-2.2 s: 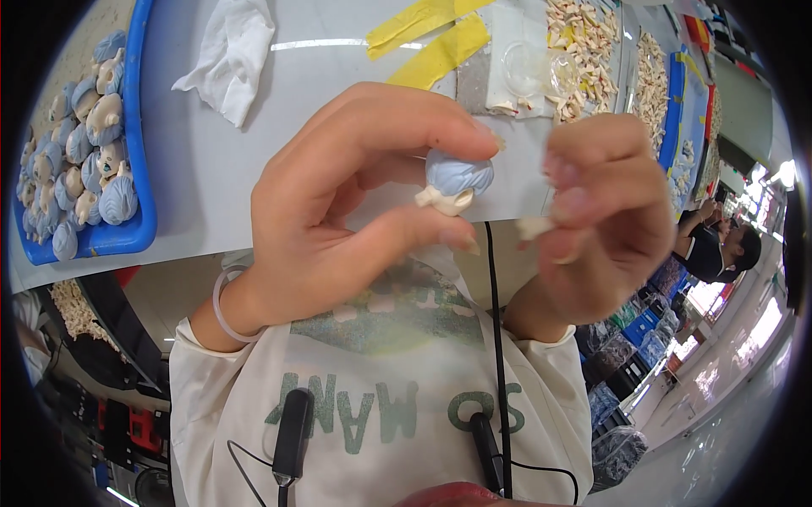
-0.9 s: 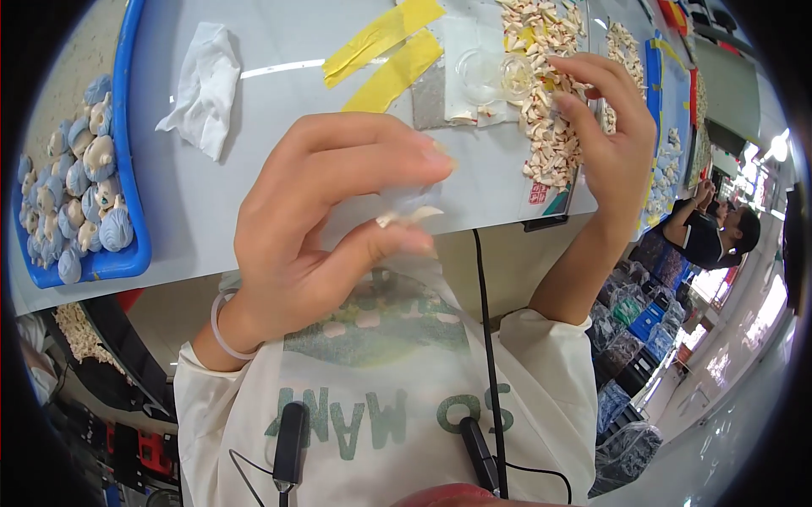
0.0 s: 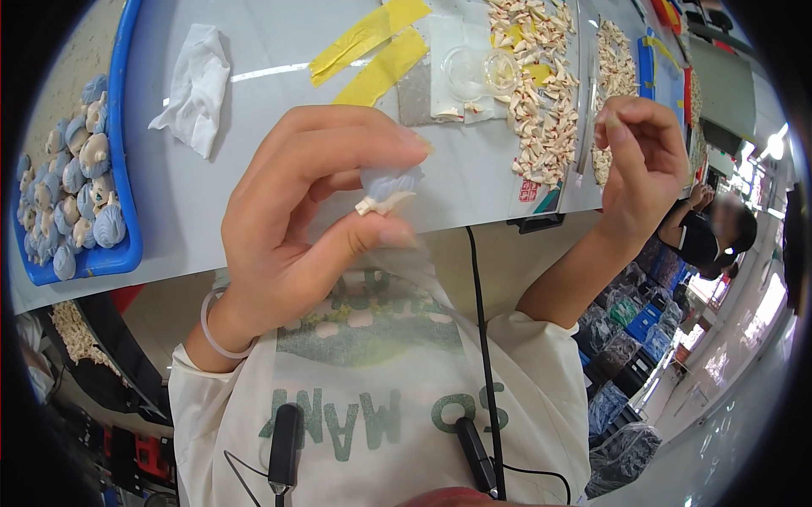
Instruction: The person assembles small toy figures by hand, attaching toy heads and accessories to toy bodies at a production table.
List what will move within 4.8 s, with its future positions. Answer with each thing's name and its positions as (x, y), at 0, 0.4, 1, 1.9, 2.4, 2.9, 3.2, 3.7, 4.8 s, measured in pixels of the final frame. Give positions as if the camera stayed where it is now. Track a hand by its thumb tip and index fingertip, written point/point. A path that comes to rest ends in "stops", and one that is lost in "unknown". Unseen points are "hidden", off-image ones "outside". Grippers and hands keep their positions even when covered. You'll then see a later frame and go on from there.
blue-haired toy head: (390, 186) (392, 187) (397, 198) (372, 188) (391, 199) (390, 192) (397, 199) (373, 203) hidden
cream pointed toy ear: hidden (587, 180) (525, 73) (467, 208) (432, 200) (425, 198) (428, 208) (404, 203) hidden
left hand: (412, 247)/(395, 150) (397, 269)/(386, 147) (408, 261)/(405, 164) (369, 260)/(367, 123) (392, 261)/(387, 155) (393, 263)/(382, 133) (396, 265)/(387, 156) (393, 242)/(376, 170) (47, 229)/(33, 197)
right hand: (605, 118)/(619, 102) (587, 191)/(594, 172) (538, 81)/(550, 63) (455, 231)/(482, 191) (411, 209)/(452, 187) (434, 209)/(463, 174) (423, 199)/(454, 171) (419, 217)/(464, 150) (633, 166)/(638, 149)

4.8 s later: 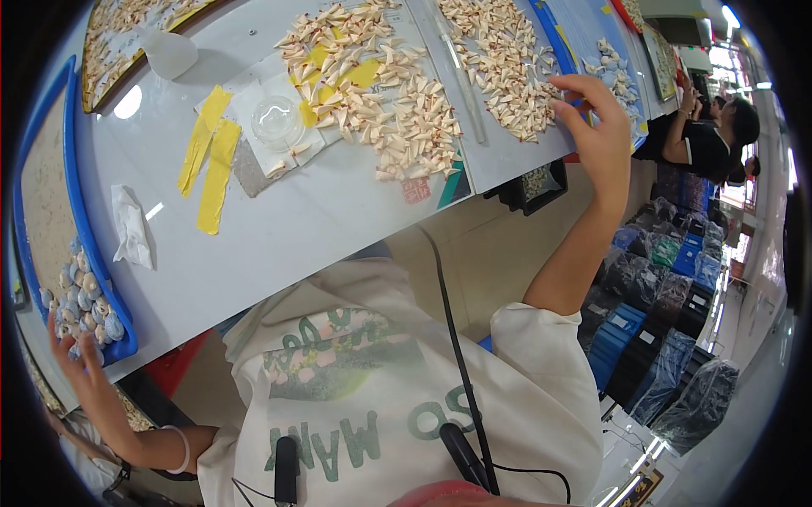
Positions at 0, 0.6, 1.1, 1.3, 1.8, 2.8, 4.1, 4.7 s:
blue-haired toy head: hidden hidden (68, 330) (70, 361) (183, 287) (197, 273) (241, 275) (257, 289)
cream pointed toy ear: hidden hidden (576, 85) (564, 98) (511, 155) (317, 95) (255, 292) (264, 284)
left hand: (78, 336)/(62, 317) (84, 316)/(74, 291) (75, 330)/(63, 316) (81, 378)/(52, 345) (173, 314)/(179, 250) (188, 301)/(212, 248) (265, 308)/(231, 249) (281, 307)/(237, 269)
right hand: (563, 102)/(560, 80) (550, 92)/(557, 86) (587, 92)/(585, 79) (589, 119)/(595, 101) (497, 164)/(510, 139) (318, 78)/(314, 55) (246, 312)/(271, 272) (260, 278)/(272, 269)

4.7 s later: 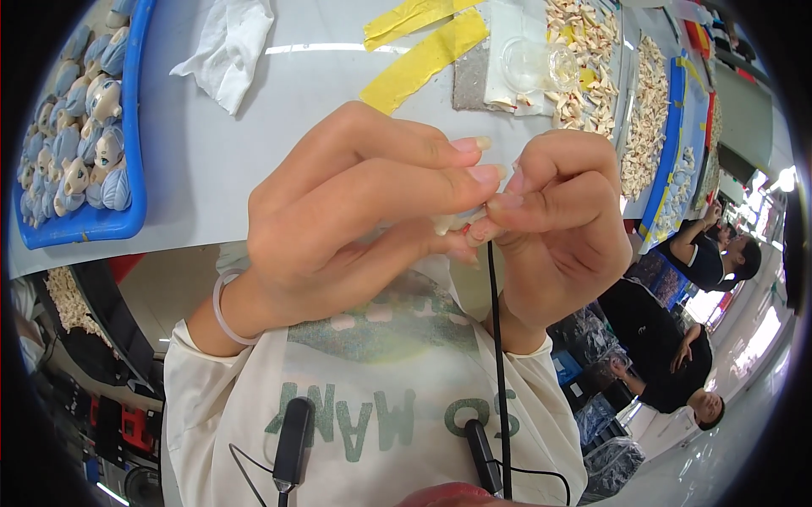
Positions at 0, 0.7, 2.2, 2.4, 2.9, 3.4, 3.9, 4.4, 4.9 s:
blue-haired toy head: (457, 218) (464, 191) (456, 188) (455, 174) (468, 178) (458, 166) (470, 242) (485, 255) (489, 269)
cream pointed toy ear: (475, 217) (484, 204) (469, 201) (451, 189) (467, 195) (415, 147) hidden hidden hidden
cream pointed toy ear: hidden (582, 94) (603, 188) (615, 168) (572, 74) (587, 175) (503, 244) (515, 262) (510, 276)
left hand: (458, 249)/(468, 184) (474, 233)/(479, 160) (455, 244)/(463, 145) (463, 234)/(468, 116) (470, 225)/(477, 145) (464, 264)/(456, 120) (467, 323)/(467, 191) (482, 330)/(479, 203) (482, 325)/(481, 224)
right hand: (466, 206)/(501, 206) (599, 110)/(600, 95) (598, 186)/(610, 176) (613, 168)/(626, 157) (592, 74)/(602, 61) (580, 193)/(613, 158) (481, 263)/(529, 225) (497, 274)/(539, 236) (489, 262)/(539, 252)

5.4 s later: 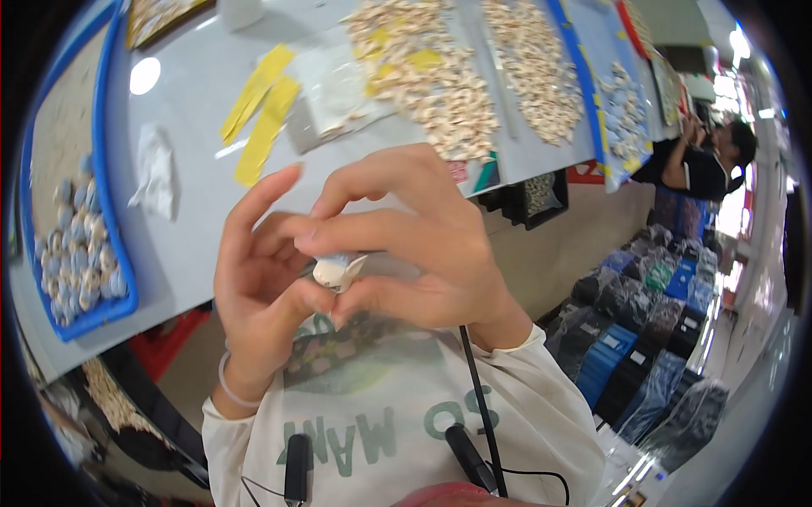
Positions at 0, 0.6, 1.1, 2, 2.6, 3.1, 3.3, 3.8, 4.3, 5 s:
blue-haired toy head: (334, 269) (622, 116) hidden hidden hidden hidden hidden hidden hidden hidden
blue-haired toy head: hidden hidden hidden (62, 248) (137, 285) (229, 218) (242, 204) (228, 199) (247, 202) (299, 249)
cream pointed toy ear: hidden hidden hidden hidden hidden (516, 76) (422, 53) (377, 72) (382, 113) (332, 267)
left hand: (338, 306)/(291, 174) (46, 273)/(34, 244) (69, 242)/(65, 214) (68, 250)/(59, 232) (128, 329)/(143, 244) (186, 215)/(240, 179) (227, 217)/(250, 161) (199, 212)/(252, 158) (241, 224)/(253, 169) (319, 292)/(288, 218)
right hand: (342, 295)/(329, 228) (622, 125)/(619, 107) (560, 104)/(559, 87) (586, 94)/(585, 89) (592, 106)/(589, 98) (520, 77)/(531, 59) (432, 56)/(434, 38) (389, 67)/(387, 47) (372, 132)/(401, 86) (327, 299)/(356, 241)

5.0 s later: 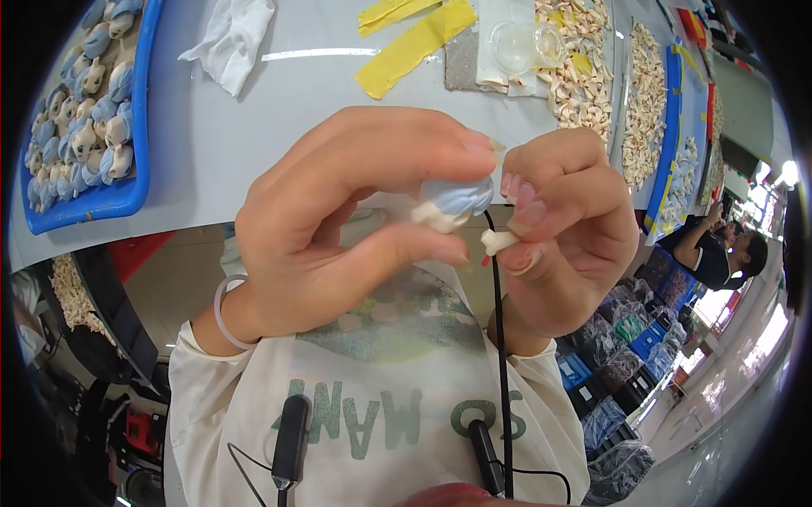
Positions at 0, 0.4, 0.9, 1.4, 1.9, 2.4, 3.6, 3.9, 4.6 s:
blue-haired toy head: (453, 202) (465, 248) (425, 165) (416, 128) (420, 132) (423, 133) (417, 124) (428, 135) (420, 122)
cream pointed toy ear: (499, 241) (484, 247) (434, 183) (422, 144) (423, 145) (424, 146) (378, 112) (397, 126) (378, 102)
cream pointed toy ear: hidden hidden hidden hidden hidden hidden (641, 72) (599, 56) (553, 46)
left hand: (453, 260)/(458, 160) (456, 264)/(474, 215) (450, 220)/(441, 128) (432, 175)/(427, 90) (434, 176)/(430, 89) (435, 177)/(432, 93) (443, 177)/(412, 88) (431, 197)/(430, 110) (450, 203)/(430, 93)
right hand: (492, 279)/(529, 220) (459, 267)/(518, 241) (609, 159)/(641, 144) (582, 102)/(581, 81) (592, 94)/(598, 82) (581, 96)/(587, 89) (646, 73)/(659, 56) (610, 63)/(619, 46) (560, 53)/(576, 39)

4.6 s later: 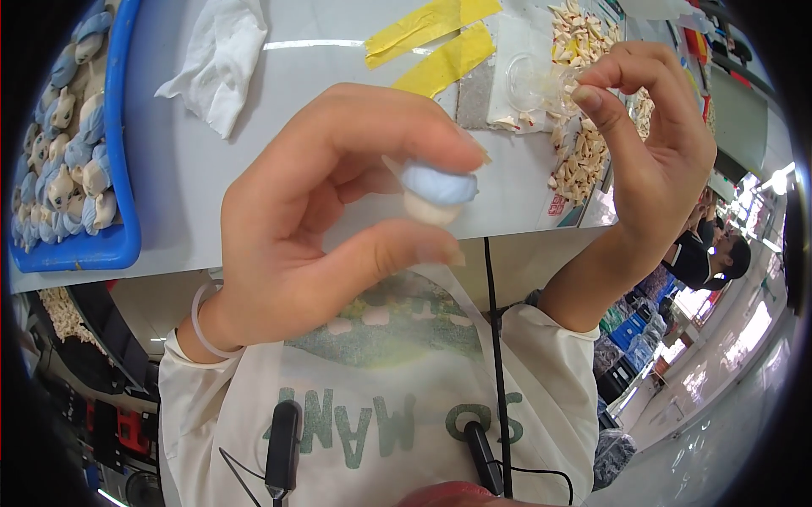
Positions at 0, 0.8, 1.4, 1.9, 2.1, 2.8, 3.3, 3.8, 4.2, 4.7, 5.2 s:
blue-haired toy head: (438, 193) (467, 284) (477, 292) (469, 281) (454, 287) hidden hidden hidden hidden hidden hidden
blue-haired toy head: hidden hidden hidden hidden hidden hidden hidden hidden (43, 152) (132, 256) (479, 238)
cream pointed toy ear: (571, 89) (498, 279) (506, 297) (492, 288) (482, 280) hidden hidden hidden hidden hidden hidden
left hand: (463, 278)/(450, 160) (463, 372)/(452, 232) (477, 364)/(466, 224) (470, 347)/(469, 248) (454, 300)/(477, 270) unknown
right hand: (577, 96)/(597, 85) (474, 293)/(516, 253) (484, 315)/(531, 268) (478, 276)/(521, 269) (475, 290)/(517, 264) (652, 203)/(658, 189) (643, 153)/(652, 136) (646, 148)/(651, 144) (654, 146)/(656, 142) (659, 177)/(664, 166) (661, 189)/(667, 182)

